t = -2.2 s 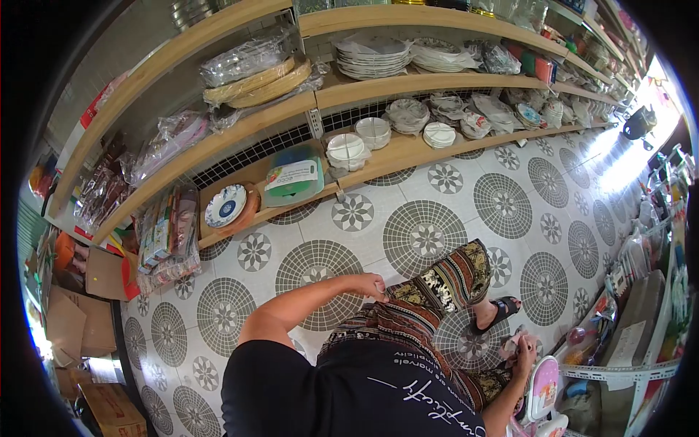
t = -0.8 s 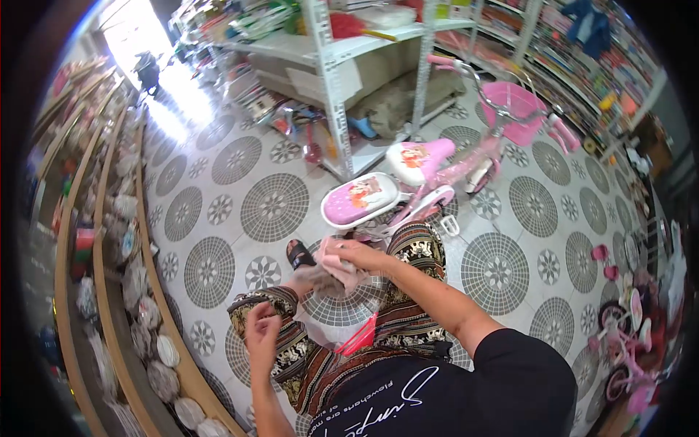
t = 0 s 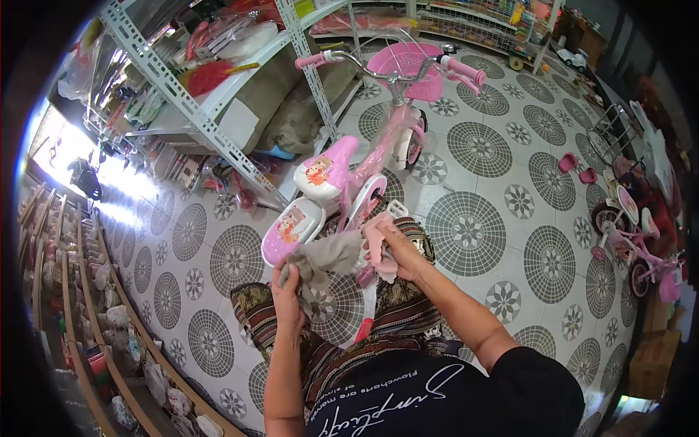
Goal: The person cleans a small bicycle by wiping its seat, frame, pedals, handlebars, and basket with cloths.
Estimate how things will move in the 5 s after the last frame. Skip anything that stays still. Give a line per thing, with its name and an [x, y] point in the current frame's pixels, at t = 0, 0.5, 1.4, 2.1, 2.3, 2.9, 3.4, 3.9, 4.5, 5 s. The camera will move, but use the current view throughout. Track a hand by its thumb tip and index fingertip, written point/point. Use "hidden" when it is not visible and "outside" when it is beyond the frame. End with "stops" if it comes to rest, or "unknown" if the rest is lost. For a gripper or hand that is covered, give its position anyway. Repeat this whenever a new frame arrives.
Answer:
small pink bicycle with basket: [360, 166] [360, 166] [362, 170] [366, 206] [365, 200] [350, 203] [347, 201] [350, 199] [362, 187] [361, 194]
pink and grey cleaning cloths: [341, 253] [338, 266] [395, 271] [365, 202] [359, 204] [318, 218] [389, 139] [391, 166] [375, 228] [404, 223]
left hand: [292, 266]/[291, 254] [355, 300]/[343, 269] [283, 223]/[278, 230] [270, 278]/[270, 282] [280, 285]/[278, 287] [273, 281]/[267, 277] [343, 195]/[326, 182] [327, 184]/[325, 180] [383, 160]/[372, 146] [392, 159]/[383, 153]
right hand: [379, 226]/[370, 229] [350, 250]/[328, 255] [397, 260]/[400, 249] [346, 218]/[358, 206] [340, 213]/[349, 200] [324, 244]/[338, 221] [390, 148]/[399, 140] [390, 181]/[400, 166] [389, 223]/[373, 213] [407, 220]/[392, 215]

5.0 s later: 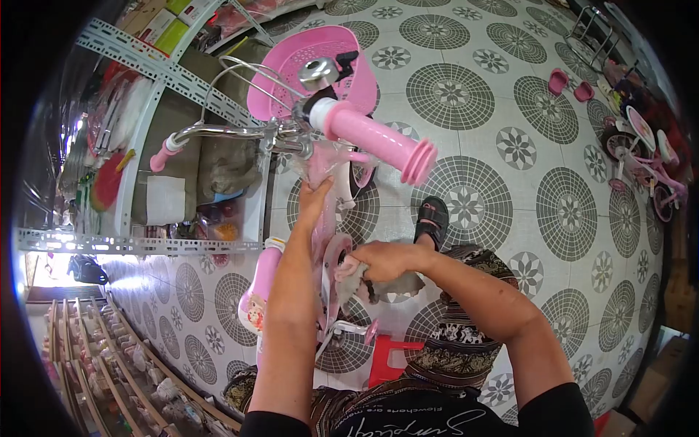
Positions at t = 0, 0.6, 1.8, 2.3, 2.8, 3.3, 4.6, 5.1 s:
small pink bicycle with basket: [317, 224] [318, 234] [294, 272] [287, 263] [301, 257] [309, 247] stops
pink and grey cleaning cloths: [366, 279] [333, 235] [304, 282] [340, 236] [347, 241] [351, 235] [352, 276] [368, 205]
left hand: [332, 177]/[321, 169] [334, 251]/[357, 235] [260, 288]/[255, 276] [246, 281]/[246, 276] [256, 271]/[253, 269] [256, 269]/[255, 266] stops
right hand: [368, 276]/[349, 271] [333, 240]/[319, 209] [293, 282]/[298, 263] [345, 232]/[350, 216] [340, 243]/[351, 232] [344, 238]/[353, 228] [349, 270]/[355, 268] [350, 233]/[357, 213]

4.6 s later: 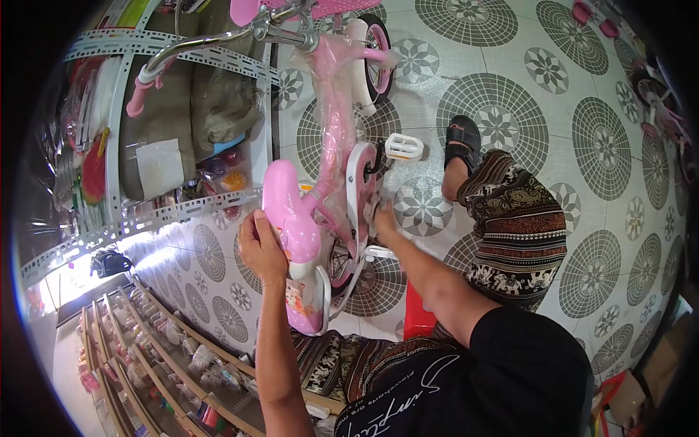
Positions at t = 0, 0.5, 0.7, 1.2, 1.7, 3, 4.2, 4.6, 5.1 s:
small pink bicycle with basket: [325, 184] [326, 181] [314, 183] [297, 172] [287, 183] [253, 155] [286, 169] [281, 164] [362, 150]
pink and grey cleaning cloths: [377, 210] [391, 123] [396, 148] hidden [434, 92] [144, 57] [291, 289] [346, 250] [460, 233]
left hand: [258, 214]/[259, 213] [258, 214]/[260, 214] [256, 217]/[257, 215] [251, 224]/[253, 219] [272, 227]/[255, 217] [280, 208]/[249, 189] [283, 291]/[288, 275] [288, 282]/[300, 268] [409, 291]/[402, 278]
right hand: [373, 203]/[379, 200] [372, 159]/[379, 134] [395, 166]/[391, 147] unknown

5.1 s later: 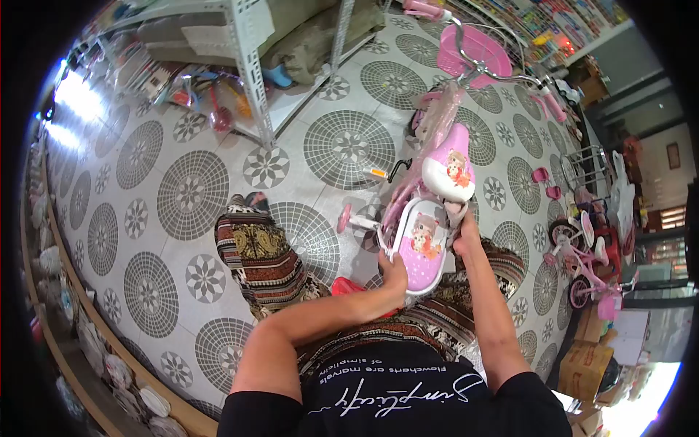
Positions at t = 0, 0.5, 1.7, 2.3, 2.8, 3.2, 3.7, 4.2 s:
small pink bicycle with basket: [442, 142] [448, 145] [446, 125] [446, 129] [446, 132] [448, 129] [439, 133] [438, 139]
pink and grey cleaning cloths: [457, 216] [416, 215] [402, 171] [365, 169] [357, 156] [376, 168] [404, 181] [385, 206]
left hand: [394, 253]/[379, 249] [418, 203]/[429, 214] [412, 164]/[409, 155] [365, 163]/[360, 156] [370, 163]/[358, 158] [379, 152]/[374, 162] [406, 177]/[402, 177] [388, 211]/[380, 210]
right hand: [463, 202]/[449, 197] [406, 248]/[421, 214] [452, 147]/[472, 131] unknown

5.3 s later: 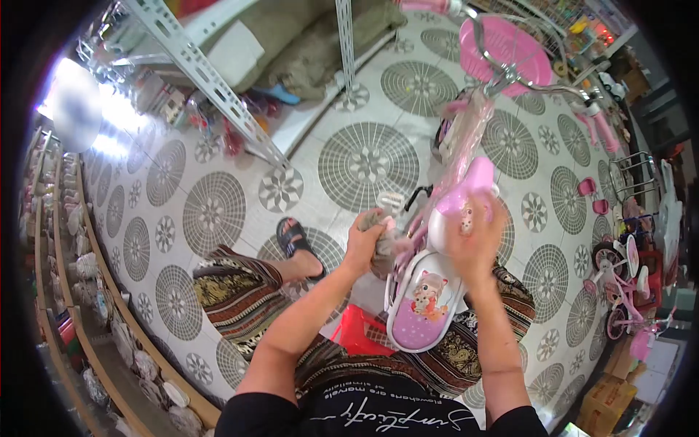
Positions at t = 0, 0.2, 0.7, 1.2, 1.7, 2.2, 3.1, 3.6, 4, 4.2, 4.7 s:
small pink bicycle with basket: [459, 175] [473, 173] [475, 184] [463, 168] [435, 184] [476, 220] [446, 155] [415, 121] [433, 144] [431, 149] [417, 162]
pink and grey cleaning cloths: [380, 238] [378, 260] [476, 309] [414, 304] [393, 295] [549, 302] [396, 161] [437, 129] [442, 187] [469, 179] [584, 121]
left hand: [384, 225]/[382, 211] [371, 216]/[406, 228] [403, 323]/[387, 303] [365, 308]/[359, 281] [310, 289]/[299, 263] [477, 381]/[479, 367] [375, 196]/[369, 164] [372, 202]/[360, 158] [329, 238]/[313, 208] [307, 279]/[289, 263] [302, 294]/[309, 289]
right hand: [452, 215]/[474, 189] [363, 288]/[364, 252] [486, 292]/[496, 284] [409, 285]/[418, 271] [385, 292]/[396, 266] [570, 294]/[584, 270] [389, 187]/[405, 160] [434, 137]/[433, 135] [443, 178]/[438, 176] [485, 171]/[479, 166] [593, 124]/[595, 120]

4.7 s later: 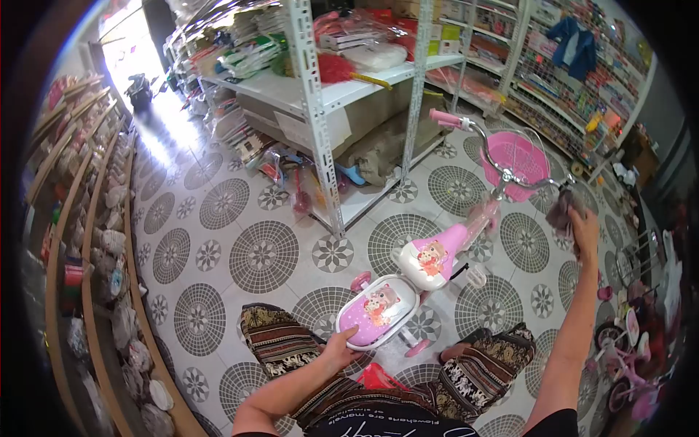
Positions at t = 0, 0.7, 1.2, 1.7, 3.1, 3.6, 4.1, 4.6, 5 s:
small pink bicycle with basket: [464, 235] [417, 241] [358, 242] [364, 242] [378, 296] [393, 297] [416, 245] [396, 238] [393, 241]
pink and grey cleaning cloths: [568, 210] [516, 266] [356, 317] [403, 286] [457, 282] [497, 292] [472, 248] [465, 278] [475, 205]
left hand: [356, 326]/[358, 327] [275, 266]/[284, 270] [220, 264]/[231, 266] [232, 267]/[220, 272] [428, 275]/[427, 268] [401, 333]/[400, 304] [411, 325]/[410, 299] [421, 324]/[419, 297] [417, 325]/[415, 297]
right hand: [573, 210]/[577, 207] [518, 278]/[528, 256] [370, 345]/[361, 310] [415, 303]/[411, 278] [471, 286]/[471, 270] [515, 284]/[511, 261] [456, 249]/[456, 224] [463, 285]/[458, 284] [473, 222]/[467, 210]

